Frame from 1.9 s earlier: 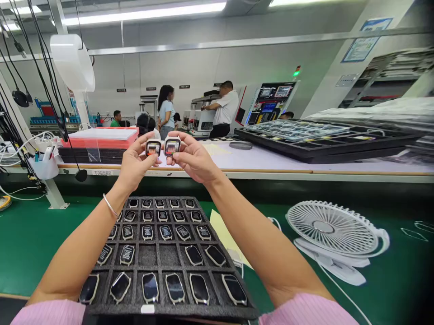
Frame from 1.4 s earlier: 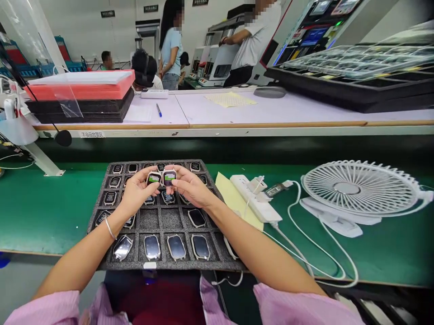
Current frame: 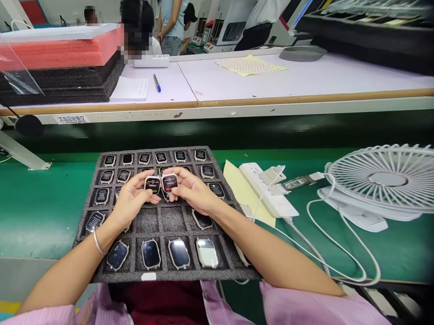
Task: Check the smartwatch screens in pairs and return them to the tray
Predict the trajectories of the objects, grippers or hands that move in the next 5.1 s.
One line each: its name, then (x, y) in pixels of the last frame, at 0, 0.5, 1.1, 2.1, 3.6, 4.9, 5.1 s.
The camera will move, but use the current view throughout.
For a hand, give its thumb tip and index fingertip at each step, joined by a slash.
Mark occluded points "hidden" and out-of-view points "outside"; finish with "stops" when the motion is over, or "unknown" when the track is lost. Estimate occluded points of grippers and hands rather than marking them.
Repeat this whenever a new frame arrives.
silver square smartwatch: (153, 184) (152, 186) (151, 185) (150, 188) hidden (149, 219) (149, 219)
silver square smartwatch: (170, 181) (170, 186) (171, 184) (176, 186) hidden (173, 217) (173, 217)
silver square smartwatch: (202, 218) (202, 218) (202, 218) (202, 218) (215, 228) (142, 185) (141, 186)
silver square smartwatch: hidden hidden hidden hidden (233, 230) (136, 189) (141, 185)
left hand: (155, 191)/(154, 172) (154, 193)/(151, 170) (155, 193)/(151, 173) (154, 184)/(151, 177) (213, 234)/(209, 226) (151, 187)/(149, 176) (152, 188)/(149, 175)
right hand: (170, 191)/(164, 174) (170, 194)/(165, 175) (172, 192)/(167, 172) (170, 184)/(170, 178) (219, 219)/(223, 217) (161, 191)/(151, 179) (162, 191)/(152, 178)

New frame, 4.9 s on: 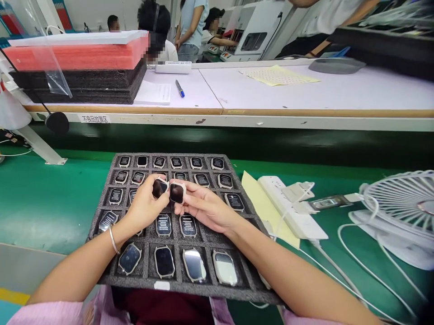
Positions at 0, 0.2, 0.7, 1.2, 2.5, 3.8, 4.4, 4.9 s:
silver square smartwatch: (159, 188) (159, 189) (161, 189) (161, 189) (161, 189) (167, 186) (171, 189) (171, 189)
silver square smartwatch: (177, 192) (178, 192) (178, 193) (179, 194) (179, 194) (189, 189) stops
left hand: (169, 191)/(167, 179) (169, 192)/(166, 179) (170, 192)/(168, 180) (170, 192)/(168, 180) (169, 193)/(168, 180) (168, 180)/(166, 175) (173, 193)/(169, 180) (174, 193)/(170, 181)
right hand: (183, 197)/(170, 182) (184, 197)/(171, 182) (185, 199)/(171, 184) (185, 198)/(172, 183) (186, 198)/(172, 184) (191, 180)/(183, 178) (185, 195)/(182, 181) (185, 194)/(181, 182)

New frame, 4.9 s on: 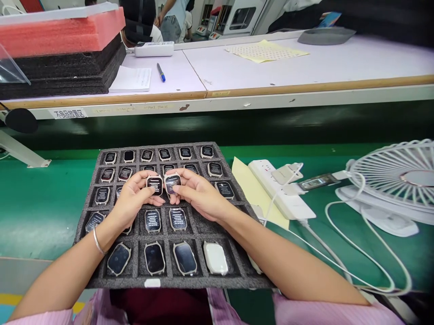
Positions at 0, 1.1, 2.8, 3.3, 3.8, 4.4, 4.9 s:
silver square smartwatch: (155, 185) (157, 189) hidden (136, 210) (155, 183) stops
silver square smartwatch: (173, 184) (175, 185) (210, 261) (222, 217) (174, 180) (175, 183) (175, 183)
right hand: (170, 189)/(166, 176) (168, 185)/(168, 177) (220, 303)/(194, 224) (239, 266)/(204, 187) (175, 176)/(169, 170) (178, 195)/(171, 173) (177, 195)/(170, 172)

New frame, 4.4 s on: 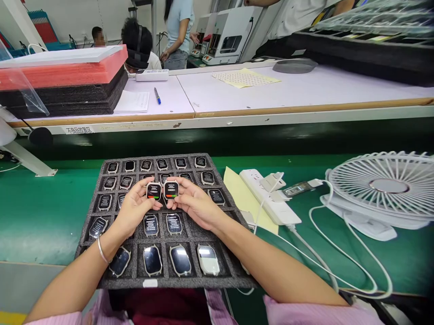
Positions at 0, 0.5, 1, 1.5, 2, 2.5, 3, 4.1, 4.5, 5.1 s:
silver square smartwatch: (154, 191) (153, 191) (153, 191) (153, 192) (153, 192) (153, 193) (156, 194) (146, 160) (110, 13) hidden
silver square smartwatch: (171, 190) (171, 190) (170, 190) (170, 190) (170, 190) (170, 191) (172, 191) (169, 158) outside hidden
left hand: (158, 200)/(154, 179) (157, 201)/(153, 180) (157, 201)/(153, 180) (156, 203)/(153, 180) (158, 203)/(154, 181) (160, 201)/(154, 181) (158, 199)/(155, 182) (146, 169)/(145, 143) (133, 54)/outside unknown
right hand: (173, 200)/(167, 181) (173, 200)/(167, 181) (172, 200)/(166, 181) (171, 202)/(166, 181) (171, 200)/(166, 181) (170, 200)/(165, 181) (170, 199)/(166, 181) (170, 148)/(164, 143) unknown

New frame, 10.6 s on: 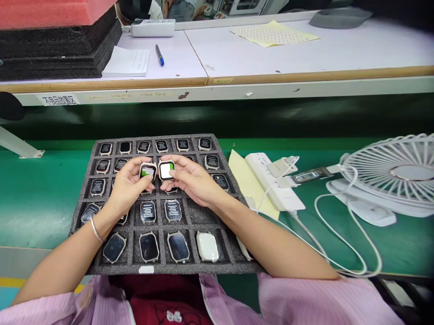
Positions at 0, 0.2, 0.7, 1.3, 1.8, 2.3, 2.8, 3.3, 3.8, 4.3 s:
left hand: (156, 176)/(150, 162) (151, 169)/(149, 164) (151, 174)/(149, 160) (154, 171)/(149, 164) (154, 177)/(148, 158) (153, 172)/(148, 163) (152, 175)/(147, 157) (149, 166)/(145, 162) (149, 175)/(144, 155) (147, 171)/(145, 158)
right hand: (166, 173)/(162, 160) (166, 172)/(162, 161) (166, 176)/(162, 159) (166, 167)/(165, 166) (166, 179)/(164, 159) (166, 170)/(164, 163) (169, 164)/(167, 161) stops

